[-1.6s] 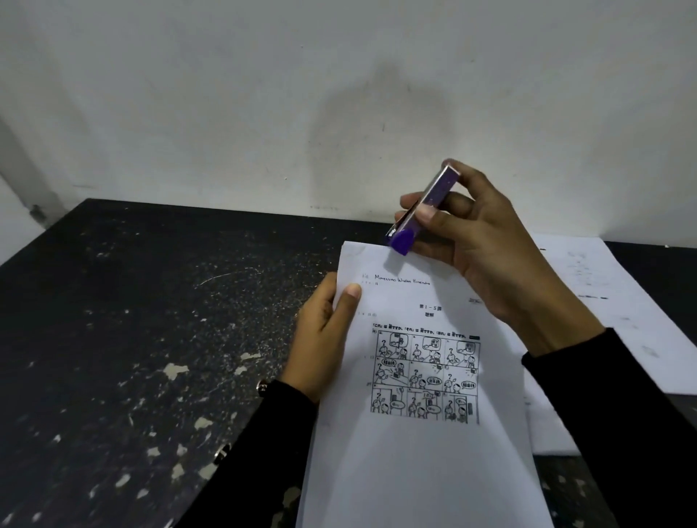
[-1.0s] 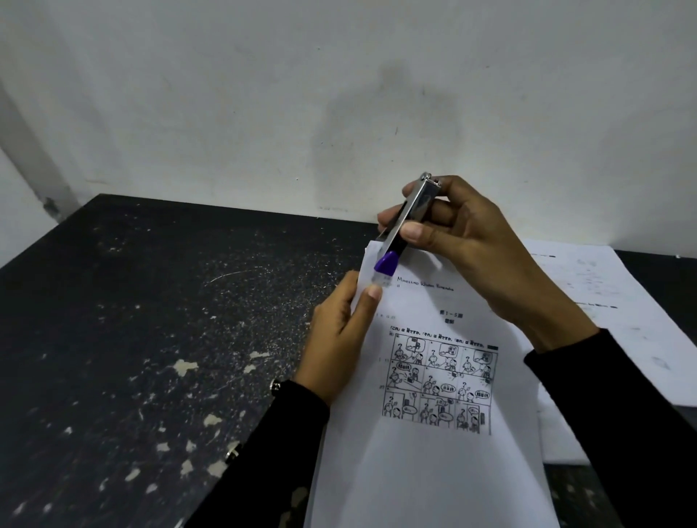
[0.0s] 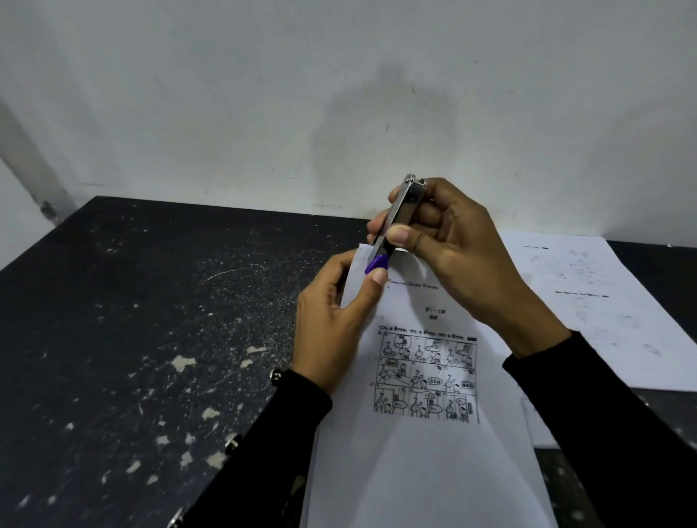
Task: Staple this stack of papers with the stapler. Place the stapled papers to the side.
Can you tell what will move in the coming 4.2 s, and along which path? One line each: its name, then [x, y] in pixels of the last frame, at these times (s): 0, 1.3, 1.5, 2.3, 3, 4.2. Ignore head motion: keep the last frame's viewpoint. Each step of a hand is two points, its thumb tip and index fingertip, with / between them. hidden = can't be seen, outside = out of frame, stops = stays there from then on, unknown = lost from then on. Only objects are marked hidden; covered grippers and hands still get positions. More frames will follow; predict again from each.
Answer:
purple and silver stapler: [396, 222] [407, 226] [441, 205] [610, 294] [673, 296] outside
paper stack with comic panels: [425, 386] [430, 398] [431, 397] [492, 417] [607, 335] [658, 304]
left hand: [380, 270]/[381, 256] [385, 286]/[387, 278] [375, 277]/[380, 269] [362, 214]/[369, 194] [394, 251]/[387, 211] [561, 286]/[535, 269]
right hand: [392, 229]/[391, 200] [391, 247]/[392, 218] [427, 217]/[429, 197] [543, 304]/[574, 297] [591, 292]/[622, 290] [695, 294]/outside

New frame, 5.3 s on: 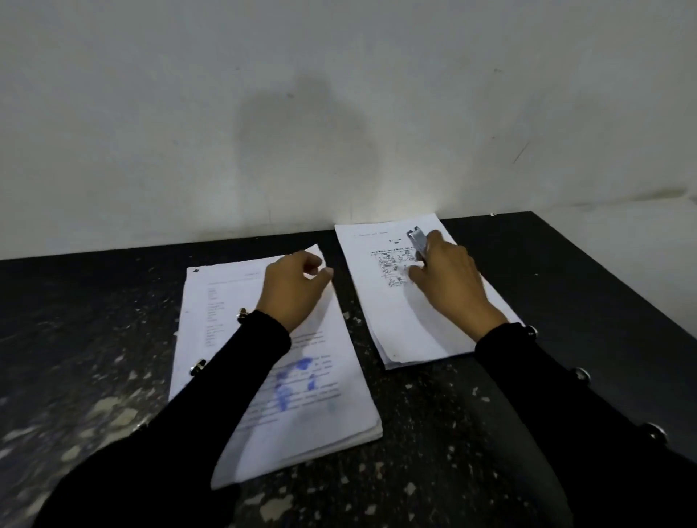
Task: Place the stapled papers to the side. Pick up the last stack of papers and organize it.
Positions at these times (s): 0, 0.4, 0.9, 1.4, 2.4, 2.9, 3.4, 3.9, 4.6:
purple and silver stapler: [419, 244] [355, 283] [345, 296] [346, 298] [359, 221] [371, 223] [366, 238] [361, 274] [351, 351]
paper stack with blue ink stains: [267, 357] [267, 357] [265, 358] [263, 355] [184, 274] [169, 287] [166, 289] [202, 412] [239, 463]
left hand: [324, 267]/[315, 263] [205, 315]/[192, 301] [202, 329]/[165, 314] [207, 331]/[202, 328] [106, 261]/[101, 248] [70, 230]/[79, 210] [77, 229]/[93, 227] [108, 298]/[126, 291] [164, 331]/[187, 326]
right hand: [408, 266]/[422, 255] [339, 308]/[358, 298] [333, 320]/[352, 308] [332, 324]/[351, 311] [322, 231]/[337, 230] [327, 219]/[345, 233] [327, 230]/[342, 247] [323, 291]/[341, 287] [328, 371]/[339, 373]

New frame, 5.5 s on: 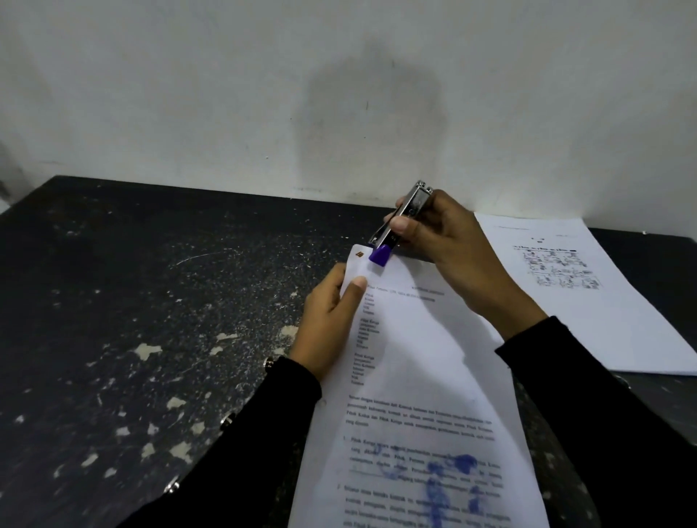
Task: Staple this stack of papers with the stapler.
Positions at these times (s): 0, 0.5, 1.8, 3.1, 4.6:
purple and silver stapler: [399, 222] [387, 228] [394, 225] [557, 300] [648, 279]
paper stack with blue ink stains: [416, 394] [417, 395] [416, 396] [419, 387] [469, 242]
left hand: [363, 277]/[370, 277] [368, 276]/[376, 275] [376, 280]/[374, 266] [357, 236]/[357, 232] [368, 252]/[375, 230]
right hand: [393, 219]/[397, 208] [380, 228]/[383, 214] [386, 220]/[389, 211] [500, 293]/[532, 289] [564, 279]/[603, 284]

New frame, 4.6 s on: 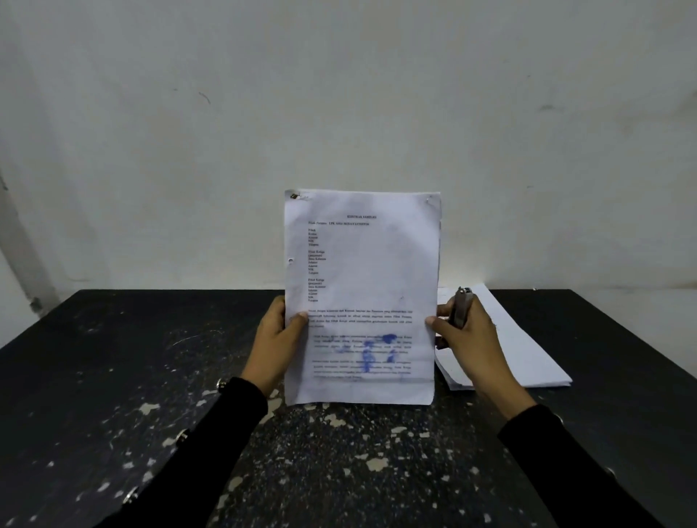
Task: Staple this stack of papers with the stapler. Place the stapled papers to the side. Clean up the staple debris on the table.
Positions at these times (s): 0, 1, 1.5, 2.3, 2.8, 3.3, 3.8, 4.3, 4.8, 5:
purple and silver stapler: [461, 309] [544, 308] [534, 313] [543, 329] [537, 408] [540, 430] [548, 436] stops
paper stack with blue ink stains: [362, 299] [473, 342] [469, 347] [469, 326] stops
left hand: [304, 312]/[309, 299] [436, 328]/[432, 326] [439, 338]/[427, 328] [437, 344]/[424, 327] [476, 413]/[480, 409] [475, 428]/[480, 424] stops
right hand: [429, 318]/[446, 317] [528, 325]/[536, 311] [525, 329]/[532, 319] [541, 333]/[538, 333] [531, 416]/[534, 396] [525, 428]/[538, 399] [496, 490]/[491, 480] [495, 492]/[496, 492] [500, 486]/[499, 488] [498, 496]/[497, 491]

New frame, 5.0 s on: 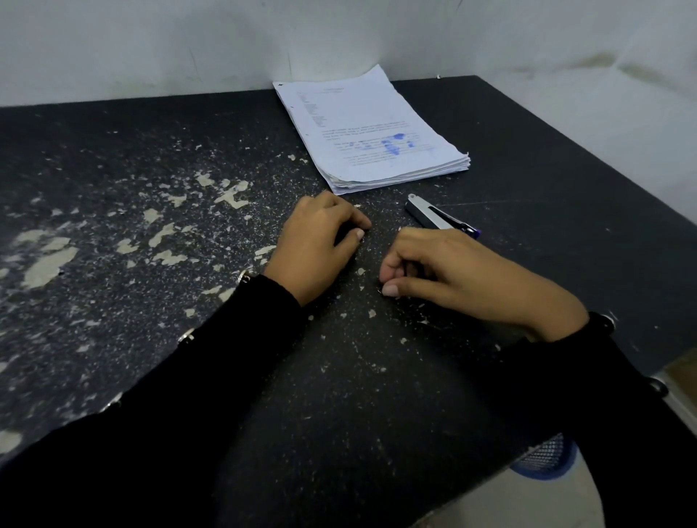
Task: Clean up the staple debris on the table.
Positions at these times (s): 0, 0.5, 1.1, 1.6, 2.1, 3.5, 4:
small staple debris: hidden hidden hidden hidden [407, 261] outside outside
left hand: [358, 226]/[366, 221] [358, 227]/[366, 222] [359, 226]/[367, 221] [358, 228]/[367, 222] [371, 239]/[377, 236] outside outside
right hand: [383, 289]/[383, 285] [383, 288]/[386, 290] [378, 296]/[386, 289] [377, 296]/[387, 294] [405, 268]/[420, 268] [695, 388]/outside [686, 376]/[693, 380]

